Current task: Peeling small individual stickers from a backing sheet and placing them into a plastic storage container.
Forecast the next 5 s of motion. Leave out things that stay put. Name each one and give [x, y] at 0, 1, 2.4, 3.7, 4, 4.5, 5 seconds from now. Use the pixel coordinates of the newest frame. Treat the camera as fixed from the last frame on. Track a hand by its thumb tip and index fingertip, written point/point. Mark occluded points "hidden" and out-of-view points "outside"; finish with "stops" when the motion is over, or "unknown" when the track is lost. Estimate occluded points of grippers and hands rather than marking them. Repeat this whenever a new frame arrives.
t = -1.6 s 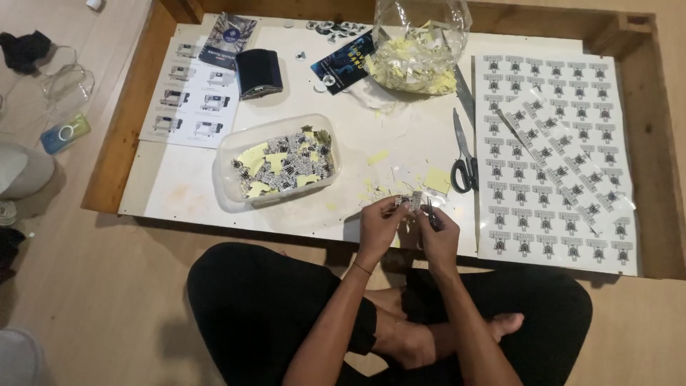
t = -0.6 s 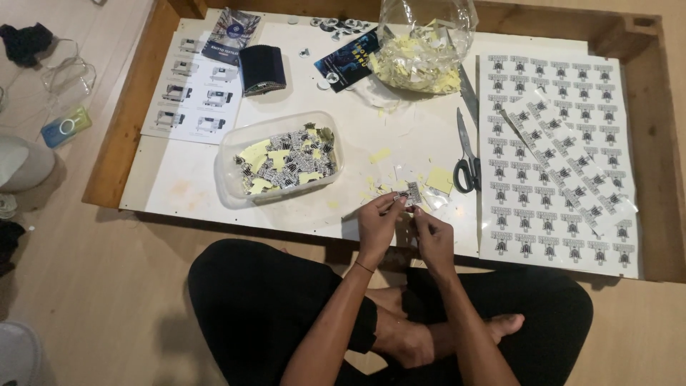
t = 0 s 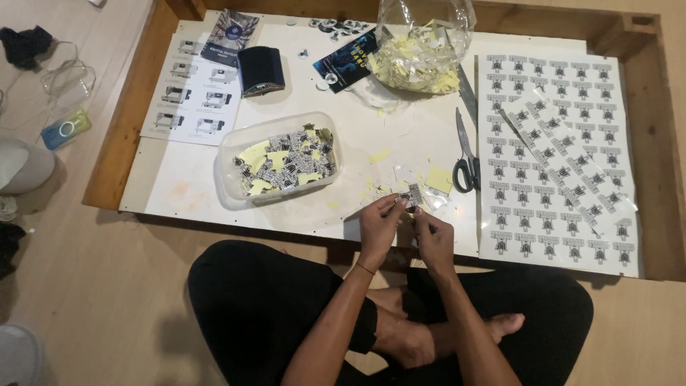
small black snips: [421, 217] [423, 217] [438, 215] [432, 215] [423, 220] [432, 215] [435, 214]
left hand: [403, 198]/[397, 194] [403, 198]/[396, 194] [397, 201]/[399, 190] [412, 203]/[409, 201] [410, 200]/[404, 198] [412, 202]/[404, 199] [415, 208]/[407, 201]
right hand: [415, 207]/[407, 234] [418, 210]/[408, 214] [425, 208]/[427, 205] [419, 212]/[419, 207] [409, 218]/[409, 211] [420, 212]/[419, 209] [422, 210]/[422, 208]

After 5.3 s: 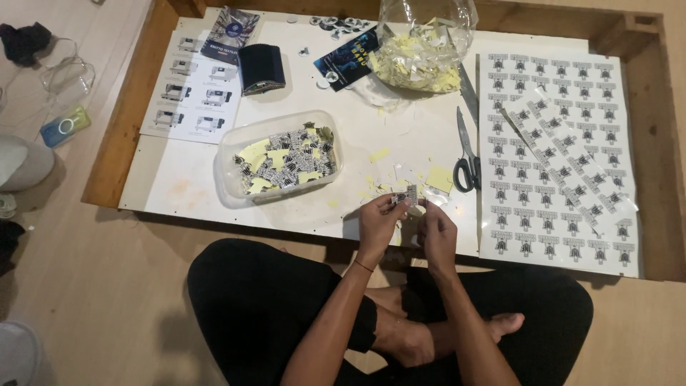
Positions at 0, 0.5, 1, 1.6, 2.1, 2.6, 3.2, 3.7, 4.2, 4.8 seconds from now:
small black-and-white printed sticker: [405, 196] [404, 202] [422, 200] [416, 195] stops
small black snips: [427, 208] [432, 217] [436, 218] [420, 221] stops
left hand: [408, 201]/[400, 196] [408, 203]/[404, 196] [410, 201]/[409, 197] [407, 201]/[408, 193] stops
right hand: [432, 206]/[418, 202] [422, 208]/[416, 206] [421, 209]/[420, 219] [412, 216]/[405, 209] stops

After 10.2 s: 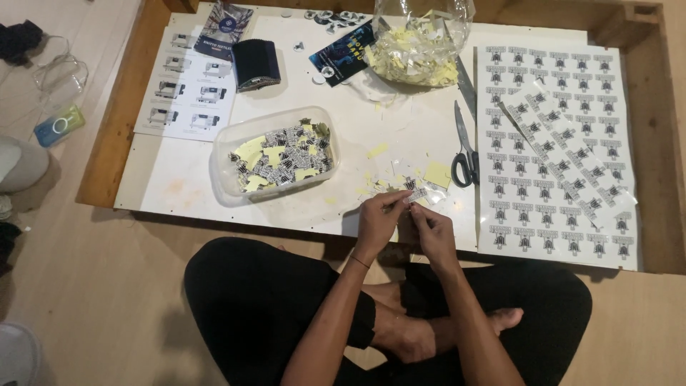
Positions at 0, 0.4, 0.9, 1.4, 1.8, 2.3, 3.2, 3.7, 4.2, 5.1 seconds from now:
left hand: [401, 200]/[409, 191] [404, 199]/[410, 190] [405, 198]/[409, 190] [407, 200]/[411, 191] [408, 200]/[412, 191] [406, 201]/[411, 192] [410, 203]/[416, 194] [412, 203]/[418, 196] [415, 206]/[418, 199] [409, 200]/[412, 194]

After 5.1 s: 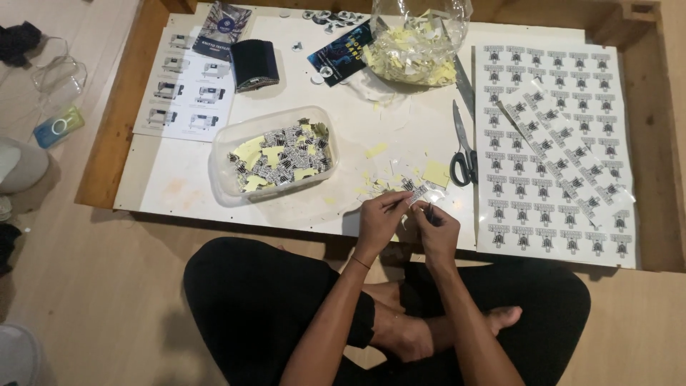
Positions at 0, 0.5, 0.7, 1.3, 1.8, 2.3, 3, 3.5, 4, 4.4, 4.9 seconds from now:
small black-and-white printed sticker: [415, 192] [414, 192] [415, 193] [418, 195] [401, 182] [408, 189] stops
left hand: [408, 199]/[411, 193] [407, 199]/[410, 194] [410, 200]/[411, 194] [412, 204]/[414, 196] [397, 191]/[399, 184] [402, 198]/[406, 191] stops
right hand: [411, 208]/[415, 204] [412, 207]/[415, 205] [412, 209]/[415, 205] [415, 212]/[415, 208] [410, 209]/[409, 210] [410, 212]/[404, 209] [406, 209]/[402, 203] [408, 211]/[402, 204] [409, 212]/[400, 211] stops

